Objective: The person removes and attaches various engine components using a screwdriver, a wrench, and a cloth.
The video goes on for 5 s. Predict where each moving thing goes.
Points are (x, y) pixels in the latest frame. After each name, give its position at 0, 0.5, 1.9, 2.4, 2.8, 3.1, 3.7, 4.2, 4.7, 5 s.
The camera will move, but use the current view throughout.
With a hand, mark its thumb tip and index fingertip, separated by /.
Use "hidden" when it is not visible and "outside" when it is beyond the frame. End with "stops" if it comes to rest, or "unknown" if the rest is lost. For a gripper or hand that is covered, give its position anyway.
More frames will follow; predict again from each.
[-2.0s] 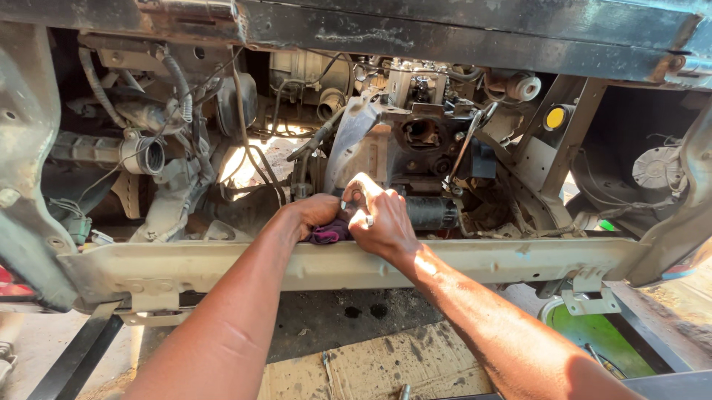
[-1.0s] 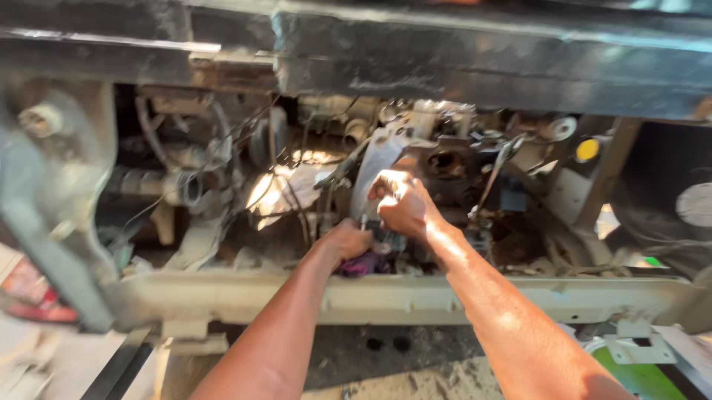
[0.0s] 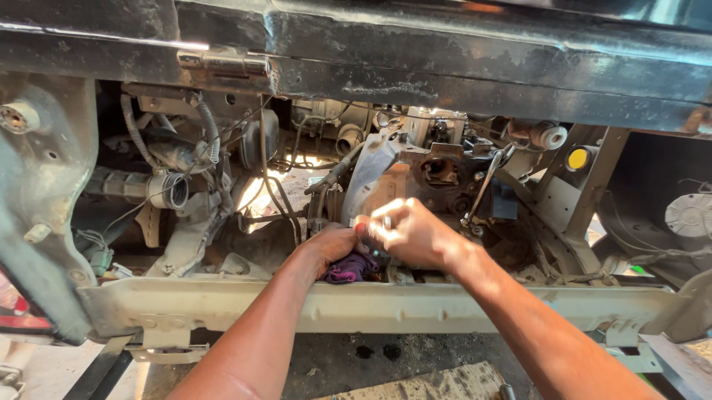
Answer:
combination wrench: (385, 226) (393, 237) (382, 196) (387, 217) (389, 274) (380, 214) (383, 226) (382, 271) (376, 187) (380, 233)
left hand: (366, 240)/(370, 246) (370, 249)/(374, 251) (366, 248)/(370, 249) (360, 244)/(368, 248) (364, 253)/(367, 251) (364, 254)/(367, 252) (359, 244)/(368, 247) (362, 259)/(365, 255) (357, 250)/(366, 249) (357, 249)/(362, 253)
right hand: (367, 229)/(375, 242) (379, 234)/(385, 242) (386, 188)/(378, 189) (380, 208)/(378, 222) (392, 295)/(379, 289) (388, 218)/(369, 217) (376, 223)/(378, 221) (386, 278)/(385, 276) (370, 183)/(372, 192) (382, 243)/(379, 248)

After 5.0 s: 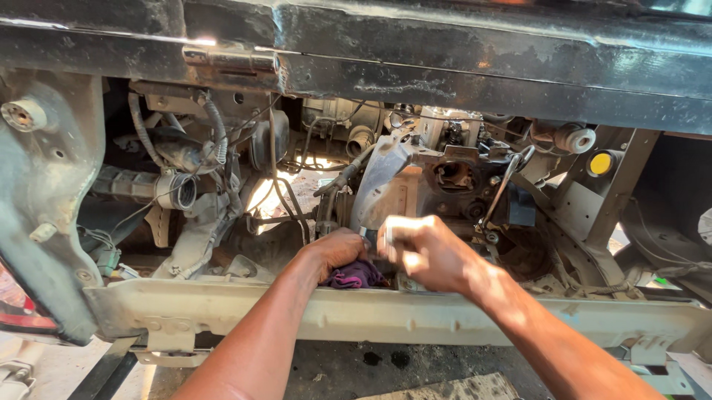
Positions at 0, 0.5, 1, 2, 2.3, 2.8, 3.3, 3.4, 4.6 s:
combination wrench: (388, 239) (394, 195) (388, 240) (390, 202) (382, 260) (397, 207) (386, 271) (386, 290) (402, 251)
right hand: (390, 250)/(387, 255) (391, 196)/(380, 199) (387, 245)/(391, 248) (385, 199)/(389, 209) (393, 269)/(387, 266) (395, 200)/(390, 215) (392, 276)/(372, 257) (391, 302)/(382, 285) (389, 261)/(382, 256)

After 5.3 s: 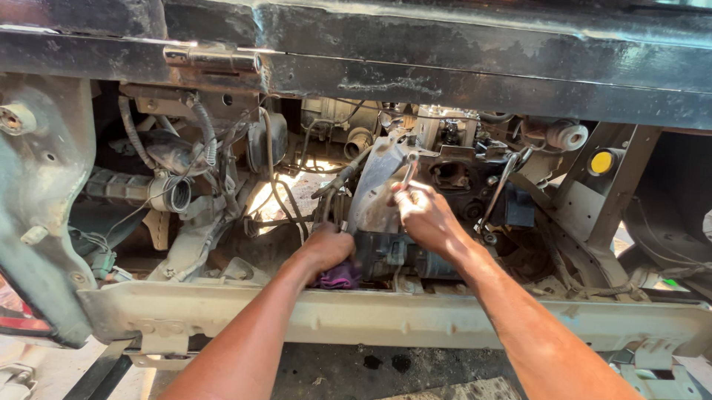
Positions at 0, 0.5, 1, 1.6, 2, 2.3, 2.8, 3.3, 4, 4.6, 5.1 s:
purple cloth: (338, 276) (323, 282) (321, 279) (320, 283) (322, 282) (323, 279) (331, 279) (330, 278) (329, 278) stops
combination wrench: (405, 184) (369, 248) (377, 245) (395, 232) (361, 244) (348, 243) stops
long steel bolt: (344, 227) (359, 259) (364, 257) (365, 260) (350, 261) hidden hidden hidden hidden hidden hidden
left hand: (348, 249)/(351, 253) (349, 267)/(338, 251) (348, 261)/(337, 256) (347, 254)/(328, 247) (341, 250)/(340, 249) (350, 246)/(354, 256) (341, 249)/(340, 253) (345, 250)/(345, 254) (340, 242)/(338, 247) (337, 250)/(337, 253) (339, 251)/(333, 255)
right hand: (399, 188)/(392, 198) (368, 270)/(370, 259) (373, 267)/(382, 258) (387, 245)/(393, 237) (365, 262)/(359, 247) (348, 269)/(348, 251) (363, 254)/(359, 240) (366, 256)/(361, 243) stops

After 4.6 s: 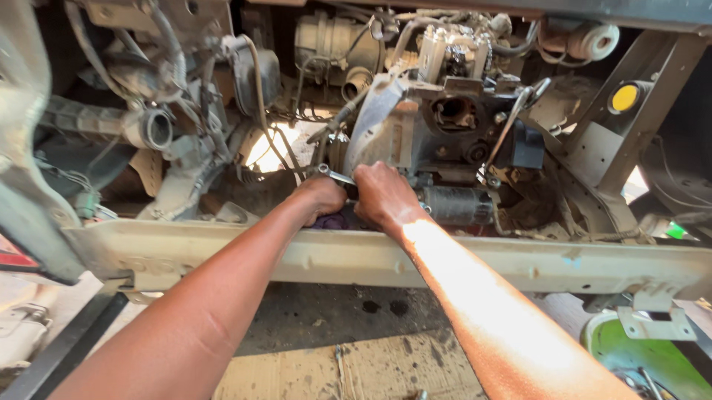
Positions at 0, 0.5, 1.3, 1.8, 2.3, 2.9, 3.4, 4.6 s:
combination wrench: (347, 179) (348, 181) (348, 182) (349, 184) (426, 163) (426, 173) (423, 176) (400, 196)
left hand: (341, 195)/(341, 200) (342, 195)/(337, 200) (344, 192)/(340, 199) (355, 186)/(350, 198) (324, 194)/(316, 196) (336, 194)/(329, 196) (326, 204)/(329, 205) (338, 190)/(327, 191)
right hand: (368, 201)/(366, 190) (370, 202)/(368, 190) (370, 202)/(369, 192) (373, 195)/(369, 191) (407, 181)/(424, 183) (412, 188)/(423, 179) (412, 192)/(421, 182) (376, 216)/(386, 203)

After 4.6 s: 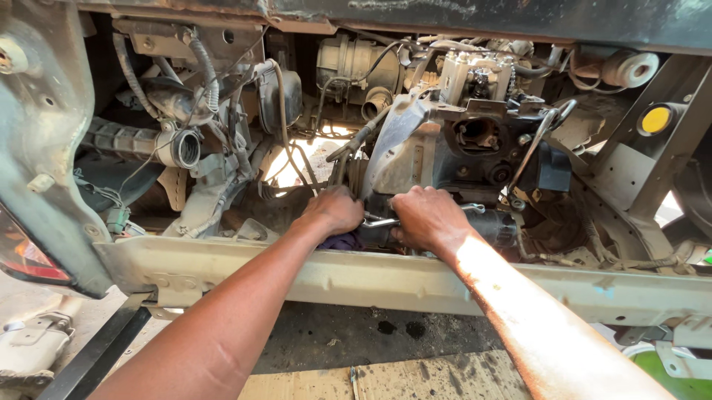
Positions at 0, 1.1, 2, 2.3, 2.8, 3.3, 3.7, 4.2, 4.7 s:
purple cloth: (342, 241) (340, 241) (341, 245) (343, 244) (332, 236) (305, 226) (295, 211) (320, 302) (326, 350)
combination wrench: (423, 216) (418, 217) (418, 221) (417, 220) (394, 225) (393, 221) (365, 209) (465, 315) (463, 392)
long steel bolt: (375, 218) (374, 219) hidden hidden (368, 216) (339, 206) (322, 167) (391, 284) hidden
left hand: (359, 208)/(347, 208) (369, 207)/(349, 202) (369, 216)/(354, 209) (373, 212)/(356, 208) (353, 199)/(349, 211) (326, 188)/(322, 191) (306, 138)/(299, 142) (385, 317)/(379, 318) (376, 383)/(362, 361)
right hand: (398, 235)/(407, 222) (403, 230)/(403, 218) (414, 225)/(410, 225) (413, 228)/(407, 224) (412, 227)/(402, 219) (393, 231)/(389, 222) (353, 216)/(355, 211) (418, 326)/(427, 336) outside

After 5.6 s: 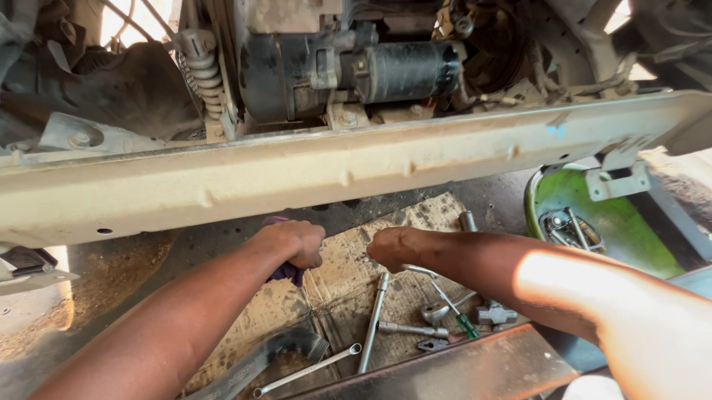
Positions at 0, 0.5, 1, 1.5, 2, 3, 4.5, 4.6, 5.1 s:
purple cloth: (285, 267) (269, 268) (255, 268) (261, 269) (263, 268) (272, 257) (313, 341) (313, 341) hidden
combination wrench: (406, 267) (362, 270) (357, 261) (367, 260) (367, 260) (367, 260) (367, 260) (367, 260) hidden
long steel bolt: hidden hidden hidden hidden hidden hidden hidden (297, 304) (112, 113)
double-ended ring wrench: (308, 370) (308, 370) (308, 370) (308, 370) (305, 353) (307, 227) hidden hidden (338, 138)
left hand: (313, 260)/(308, 252) (290, 259)/(289, 254) (275, 260)/(273, 255) (281, 263)/(275, 255) (288, 267)/(278, 257) (304, 238)/(284, 234) (320, 279)/(319, 284) (315, 289)/(316, 296) (139, 65)/(151, 77)
right hand: (400, 263)/(397, 263) (364, 266)/(361, 265) (308, 287)/(312, 295) (331, 316)/(317, 306) (351, 314)/(346, 309) (492, 216)/(498, 216) (344, 229)/(343, 230) (343, 244)/(340, 233) (226, 90)/(246, 110)

